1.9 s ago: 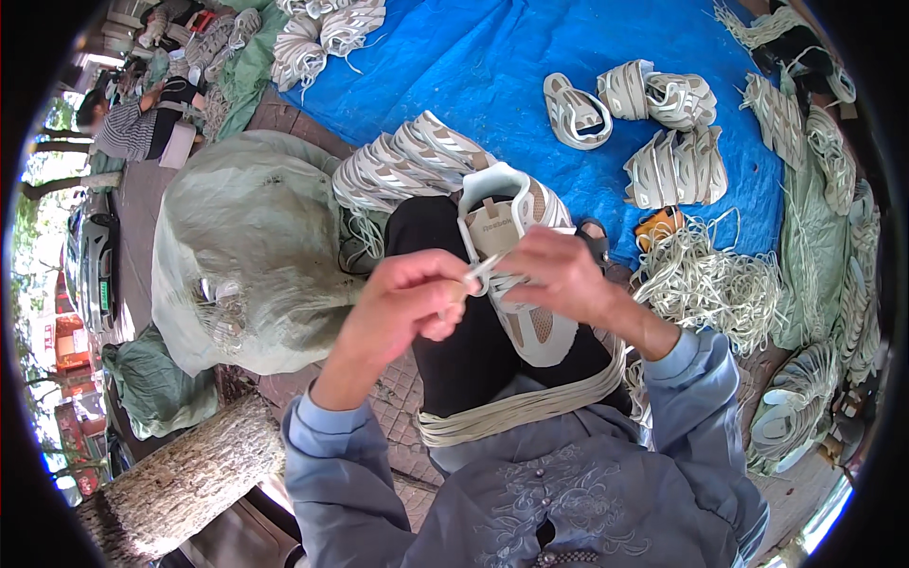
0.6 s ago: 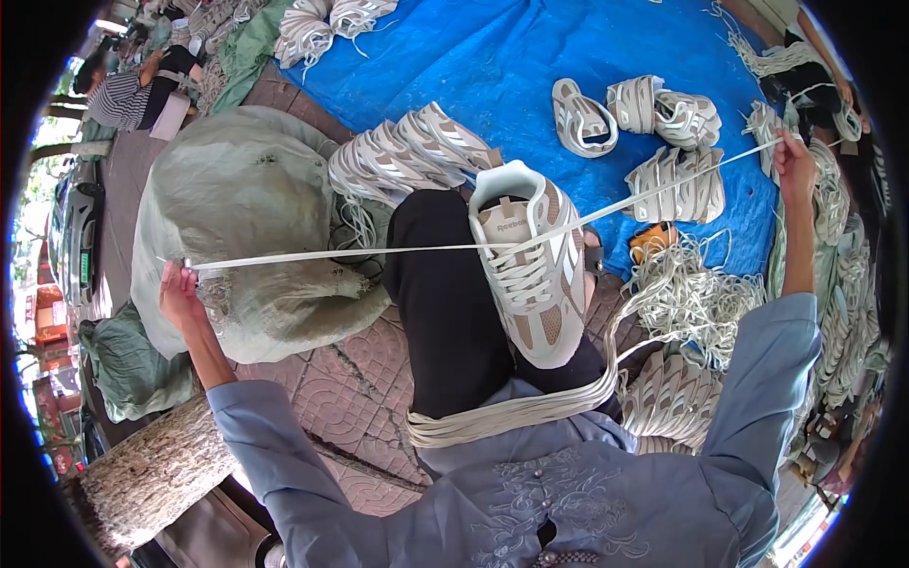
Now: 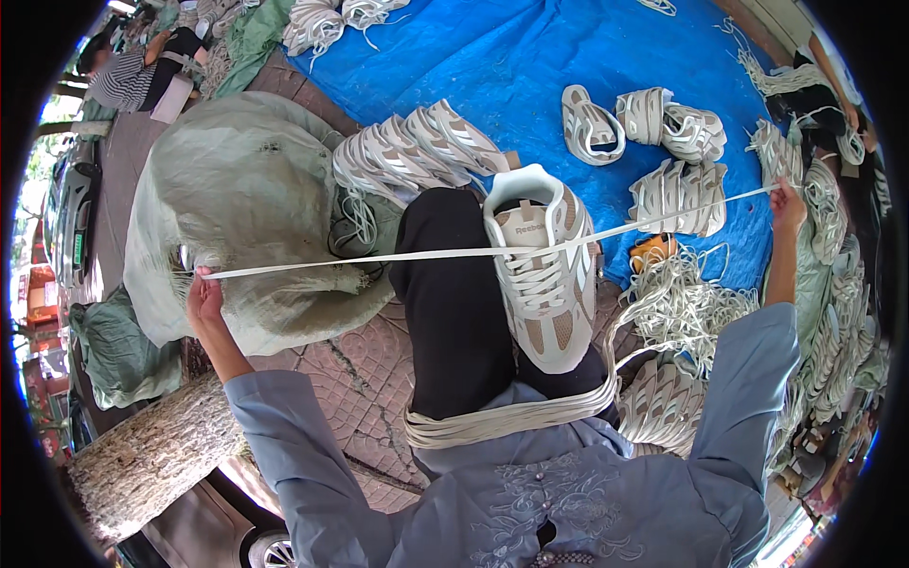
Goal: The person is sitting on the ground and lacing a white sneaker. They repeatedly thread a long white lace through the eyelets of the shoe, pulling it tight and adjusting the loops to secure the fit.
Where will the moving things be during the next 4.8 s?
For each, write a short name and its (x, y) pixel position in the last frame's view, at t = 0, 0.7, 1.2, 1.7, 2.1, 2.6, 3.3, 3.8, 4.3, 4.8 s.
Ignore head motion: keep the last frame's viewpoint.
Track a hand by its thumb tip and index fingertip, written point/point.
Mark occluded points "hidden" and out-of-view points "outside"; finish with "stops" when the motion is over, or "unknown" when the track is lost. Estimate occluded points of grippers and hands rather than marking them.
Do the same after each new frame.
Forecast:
white and beige sneaker: (541, 267) (558, 254) (548, 271) (546, 274) stops
long white shoelace: (528, 254) (536, 226) (535, 256) (518, 270) (521, 265) (521, 284) (543, 271) stops
left hand: (194, 271)/(197, 263) (249, 294)/(246, 284) (239, 242)/(236, 231) (497, 258)/(501, 251) (500, 265)/(504, 260) (503, 278)/(510, 269) (508, 264)/(502, 267) (540, 235)/(539, 238) (543, 235)/(545, 238) (543, 238)/(548, 239)
right hand: (779, 175)/(776, 178) (636, 157)/(623, 151) (608, 168)/(599, 173) (543, 267)/(542, 263) (537, 280)/(534, 272) (528, 299)/(528, 292) (578, 243)/(573, 240) (577, 250)/(579, 249) (579, 248)/(585, 249) (565, 246)/(568, 244)

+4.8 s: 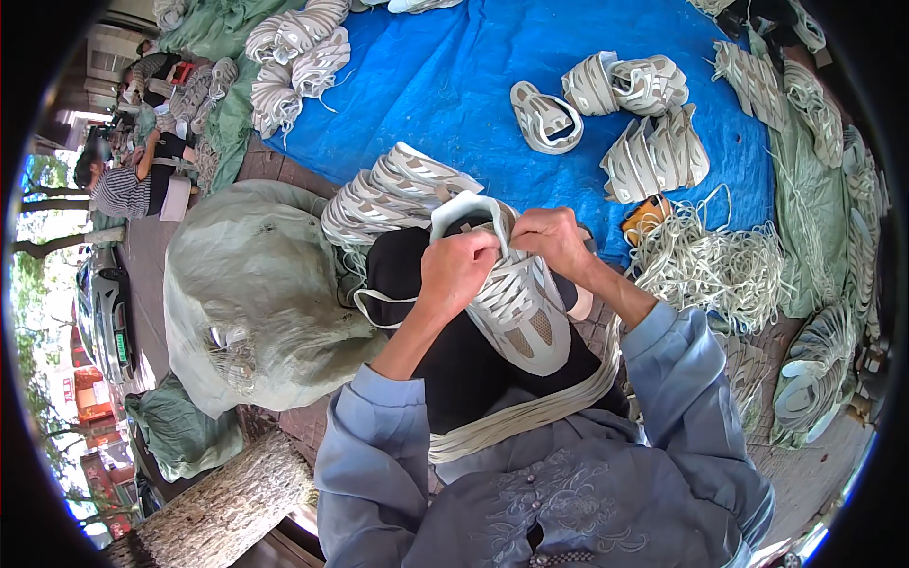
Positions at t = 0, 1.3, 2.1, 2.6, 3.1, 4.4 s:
white and beige sneaker: (504, 284) (505, 284) (496, 285) (479, 292) (490, 282) (496, 281)
long white shoelace: (503, 275) (505, 280) (478, 279) (467, 269) (475, 262) (446, 279)
left hand: (490, 249)/(497, 248) (495, 245)/(496, 246) (453, 305)/(461, 307) (264, 313)/(263, 300) (252, 299)/(251, 287) (353, 298)/(354, 295)
right hand: (517, 248)/(519, 246) (518, 248)/(518, 245) (507, 274)/(505, 260) (621, 115)/(604, 114) (707, 74)/(692, 69) (479, 281)/(479, 274)

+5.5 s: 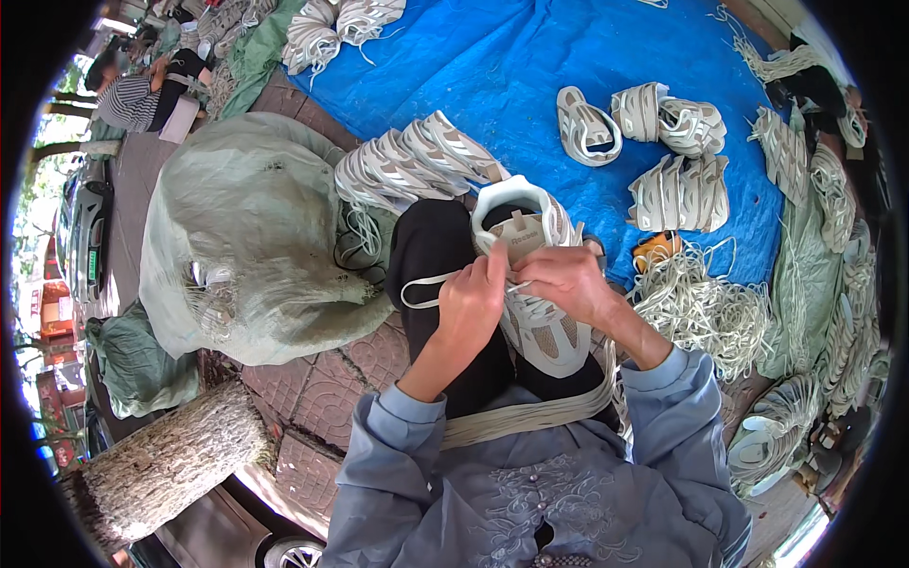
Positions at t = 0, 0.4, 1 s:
long white shoelace: (514, 288) (528, 269) (531, 267)
left hand: (495, 274)/(497, 269) (480, 275)/(475, 271) (498, 259)/(503, 258)
right hand: (527, 285)/(528, 276) (568, 239)/(563, 233) (555, 246)/(554, 238)

